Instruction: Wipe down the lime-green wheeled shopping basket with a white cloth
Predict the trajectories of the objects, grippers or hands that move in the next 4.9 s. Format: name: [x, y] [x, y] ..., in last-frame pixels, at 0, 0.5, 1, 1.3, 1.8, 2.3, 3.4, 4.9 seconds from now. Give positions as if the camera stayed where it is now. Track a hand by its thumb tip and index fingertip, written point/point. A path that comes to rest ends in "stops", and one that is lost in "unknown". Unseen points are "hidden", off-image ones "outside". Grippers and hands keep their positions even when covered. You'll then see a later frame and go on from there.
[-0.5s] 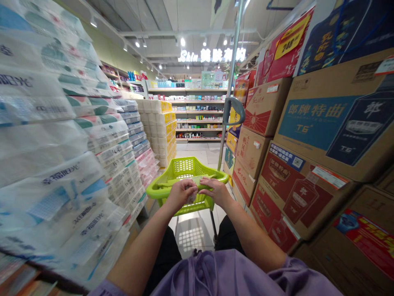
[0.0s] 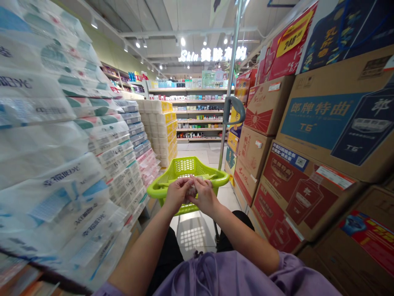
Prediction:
white cloth: [193, 191] [194, 178] [199, 194] [200, 196] [203, 204] [192, 180] [179, 181] [190, 182]
left hand: [195, 180]/[194, 183] [188, 184]/[187, 184] [189, 187]/[189, 188] [190, 191]/[191, 190] [193, 194]/[189, 194] [179, 178]/[178, 189] [181, 188]/[180, 182] [183, 188]/[183, 180]
right hand: [188, 197]/[187, 178] [196, 178]/[194, 177] [189, 188]/[191, 187] [190, 191]/[192, 191] [189, 200]/[195, 198] [190, 180]/[190, 179] [185, 184]/[182, 179] [190, 184]/[188, 181]

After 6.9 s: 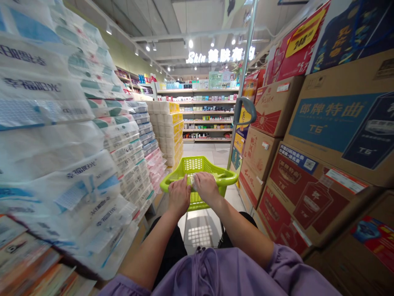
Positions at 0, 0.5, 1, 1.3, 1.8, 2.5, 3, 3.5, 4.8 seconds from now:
lime-green wheeled shopping basket: [197, 178] [193, 181] [191, 182] [191, 182] [190, 184] [191, 185] stops
left hand: [190, 186]/[189, 177] [183, 187]/[185, 181] [178, 184]/[178, 178] [178, 186]/[178, 180] [177, 186]/[177, 179] [179, 183]/[178, 178] [180, 182]/[179, 179] [184, 190]/[186, 183] [186, 189]/[186, 182]
right hand: [194, 177]/[193, 180] [198, 189]/[198, 177] [197, 189]/[199, 178] stops

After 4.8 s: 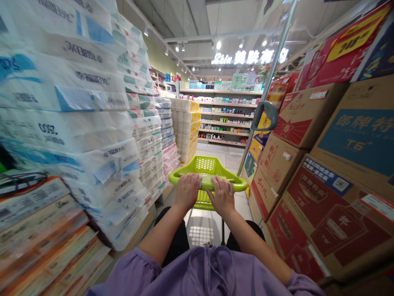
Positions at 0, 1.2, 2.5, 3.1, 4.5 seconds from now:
left hand: [199, 183]/[199, 177] [200, 189]/[206, 182] [216, 194]/[217, 182] [198, 176]/[199, 165] [201, 178]/[203, 173]
right hand: [208, 189]/[212, 178] [213, 187]/[213, 179] [215, 191]/[213, 181] [199, 194]/[196, 179] [215, 184]/[214, 176]

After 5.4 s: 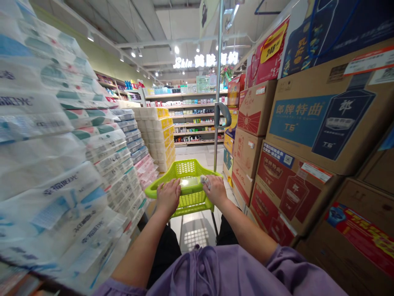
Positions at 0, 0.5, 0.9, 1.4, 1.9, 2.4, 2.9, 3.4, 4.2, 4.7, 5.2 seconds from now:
white cloth: [204, 181] [191, 183] [193, 183] [187, 186] [192, 184] [196, 180] [195, 183] [188, 187] [187, 187] [187, 188] [198, 184]
right hand: [206, 184]/[205, 179] [194, 188]/[193, 180] [196, 189]/[194, 181] [190, 192]/[187, 182] [193, 187]/[191, 179] [196, 185]/[195, 178] [197, 188]/[195, 180] [192, 193]/[189, 183] [191, 193]/[187, 183] [190, 195]/[187, 184] [200, 187]/[198, 181]

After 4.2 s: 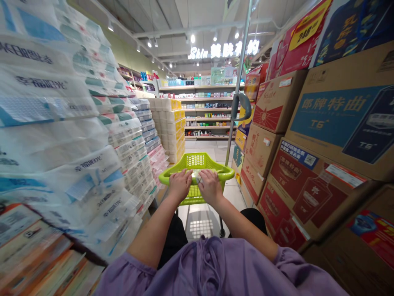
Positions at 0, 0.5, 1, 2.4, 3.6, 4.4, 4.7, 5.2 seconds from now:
white cloth: [198, 177] [198, 178] [209, 175] [207, 178] [200, 186] [195, 182] [192, 177] [195, 185]
left hand: [190, 176]/[192, 171] [190, 176]/[192, 171] [190, 176]/[192, 172] [204, 181]/[207, 175] [193, 180]/[195, 186] [178, 178]/[179, 188] [183, 181]/[181, 188] [179, 180]/[178, 187]
right hand: [202, 182]/[199, 173] [201, 184]/[198, 174] [211, 178]/[209, 172] [207, 182]/[208, 181] [203, 188]/[199, 179] [198, 182]/[196, 173] [193, 175]/[189, 172] [197, 187]/[190, 179]

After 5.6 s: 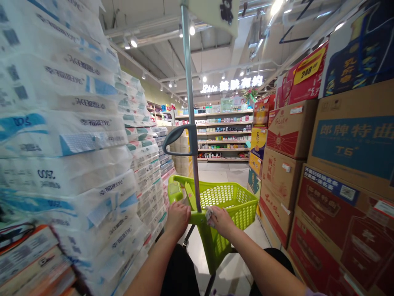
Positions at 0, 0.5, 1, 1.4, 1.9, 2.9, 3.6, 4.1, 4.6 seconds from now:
lime-green wheeled shopping basket: [215, 210] [218, 215] [222, 218] [223, 216] [223, 216] [224, 213] [222, 210] stops
white cloth: [210, 215] [203, 219] [210, 222] [211, 220] [212, 220] [208, 221] [211, 220] [210, 217] [217, 218]
left hand: [189, 207]/[188, 215] [182, 207]/[183, 211] [183, 207]/[183, 210] [183, 206]/[183, 209] [186, 206]/[186, 209] [189, 210]/[189, 207] stops
right hand: [211, 213]/[205, 210] [206, 219]/[201, 213] [212, 222]/[206, 218] [212, 222]/[207, 217] [213, 225]/[209, 211] [215, 226]/[209, 210] [217, 225]/[211, 208] [215, 224]/[211, 208] [221, 221]/[218, 209]

